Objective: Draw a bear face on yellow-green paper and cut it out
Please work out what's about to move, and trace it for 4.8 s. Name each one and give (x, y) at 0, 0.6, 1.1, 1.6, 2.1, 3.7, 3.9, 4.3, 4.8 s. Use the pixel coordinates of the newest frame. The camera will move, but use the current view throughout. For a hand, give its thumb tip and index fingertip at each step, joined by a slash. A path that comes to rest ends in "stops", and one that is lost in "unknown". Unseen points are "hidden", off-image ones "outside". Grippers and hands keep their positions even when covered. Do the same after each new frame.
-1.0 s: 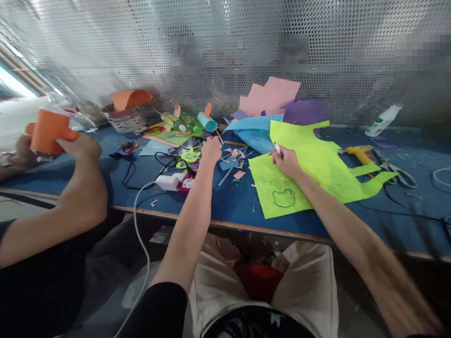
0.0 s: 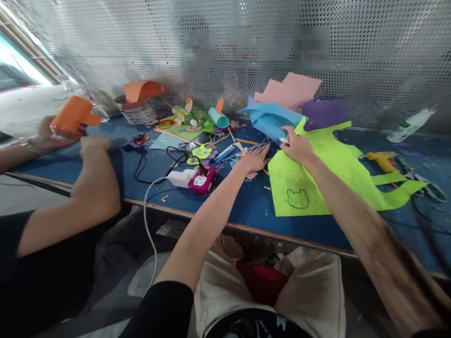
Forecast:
yellow-green sheet with bear drawing: (326, 171) (337, 176) (326, 176) (321, 173) (305, 170) (293, 166) (306, 179) (317, 180) (314, 172)
white marker pen: (285, 141) (319, 137) (347, 130) (367, 154) (332, 135) (430, 94) (369, 117) (287, 150) (303, 153)
light blue sheet: (271, 119) (311, 101) (286, 113) (254, 128) stops
pink paper sheets: (289, 91) (282, 79) (307, 82) (287, 94) stops
left hand: (271, 157)/(272, 147) (272, 160)/(265, 150) (265, 140)/(264, 139) (289, 153)/(287, 151) (284, 152)/(285, 148) (278, 160)/(284, 150) (308, 174)/(314, 156) (313, 187)/(319, 174) (317, 199)/(329, 182)
right hand: (284, 145)/(283, 130) (315, 140)/(321, 132) (334, 129)/(326, 130) (352, 158)/(368, 158) (315, 146)/(328, 142) (386, 106)/(388, 97) unknown

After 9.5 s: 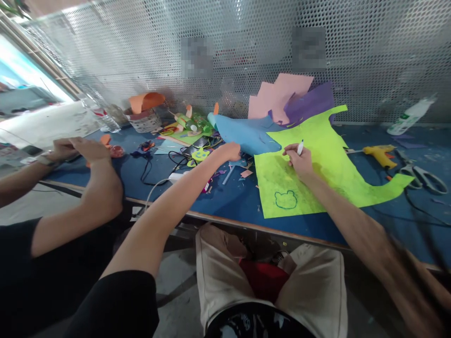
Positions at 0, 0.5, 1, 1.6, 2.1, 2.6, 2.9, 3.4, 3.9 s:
white marker pen: (300, 148) (299, 147) (287, 147) (280, 151) (276, 155) (272, 157) (272, 158) (272, 158) (276, 155)
small marker cap: hidden hidden (254, 129) (262, 141) (265, 149) (265, 156) (265, 157) hidden hidden
left hand: (240, 161)/(239, 158) (238, 164)/(233, 163) (257, 128)/(257, 128) (262, 142)/(263, 140) (266, 149)/(268, 147) (266, 157)/(268, 158) (266, 159)/(268, 160) (268, 158)/(271, 159) (276, 159)/(279, 151)
right hand: (286, 151)/(285, 150) (286, 151)/(283, 150) (288, 143)/(279, 149) (277, 151)/(274, 154) (275, 152)/(271, 159) (272, 157)/(273, 166) (271, 160)/(269, 163) (272, 159)/(271, 164) (274, 154)/(278, 165)

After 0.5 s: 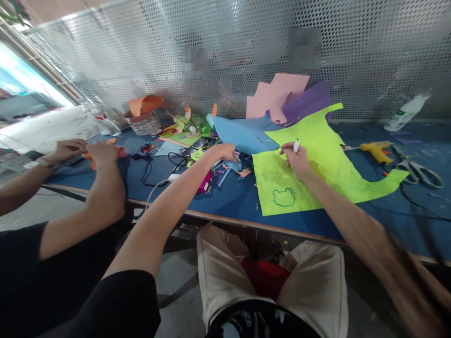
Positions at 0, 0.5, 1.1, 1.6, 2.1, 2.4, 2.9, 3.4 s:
white marker pen: (296, 146) (284, 147) (277, 150) (273, 154) (270, 157) (270, 157) (270, 157) (273, 155)
small marker cap: hidden (252, 129) (260, 141) (263, 148) (263, 155) (263, 157) hidden hidden
left hand: (236, 164)/(232, 163) (254, 128)/(254, 129) (260, 142)/(261, 140) (264, 149)/(266, 147) (263, 156)/(266, 157) (264, 158)/(266, 159) (266, 158)/(269, 158) (273, 159)/(276, 150)
right hand: (283, 150)/(281, 149) (285, 142)/(277, 148) (275, 150)/(271, 153) (273, 152)/(269, 158) (269, 157)/(271, 165) (269, 159)/(267, 163) (270, 158)/(269, 163) (271, 154)/(276, 164)

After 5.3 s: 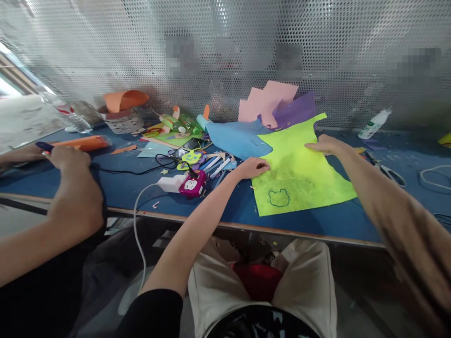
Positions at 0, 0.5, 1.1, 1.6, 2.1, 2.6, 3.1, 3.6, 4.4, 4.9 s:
yellow-green sheet with bear drawing: (300, 171) (306, 167) (306, 171) (289, 120) (274, 121) (275, 128) (272, 131) (273, 133) (284, 94) (265, 124)
metal scissors: (387, 171) (387, 171) (387, 171) (387, 171) (387, 171) (387, 171) (387, 171) (382, 168) (316, 129) (286, 148)
left hand: (269, 169)/(269, 171) (266, 161)/(263, 149) (271, 158)/(270, 155) (252, 134)/(252, 131) (268, 153)/(270, 155) (258, 151)/(258, 149) (254, 150)/(254, 150) (262, 150)/(258, 140) (261, 81)/(254, 69) (256, 111)/(252, 102)
right hand: (304, 146)/(317, 142) (315, 113)/(314, 109) (316, 142)/(315, 146) (313, 94)/(313, 91) unknown

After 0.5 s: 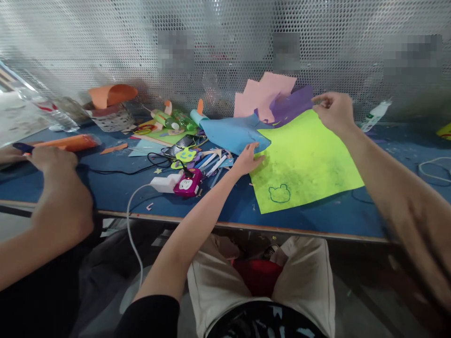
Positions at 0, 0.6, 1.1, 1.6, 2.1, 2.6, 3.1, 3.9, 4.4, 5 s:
yellow-green sheet with bear drawing: (304, 163) (304, 166) (287, 112) (271, 112) (273, 120) (270, 123) (270, 125) (281, 81) (263, 115) (263, 120)
metal scissors: (381, 165) (381, 165) (381, 165) (381, 165) (381, 165) (381, 165) (380, 162) (315, 124) (284, 144) (287, 144)
left hand: (263, 158)/(260, 145) (269, 155)/(267, 152) (248, 131)/(249, 127) (266, 150)/(268, 152) (255, 147)/(255, 146) (251, 147)/(251, 147) (259, 147)/(255, 136) (257, 72)/(249, 59) (252, 106)/(248, 96) (251, 125)/(246, 114)
right hand: (313, 107)/(312, 102) (315, 138)/(314, 142) (312, 87)/(311, 83) unknown

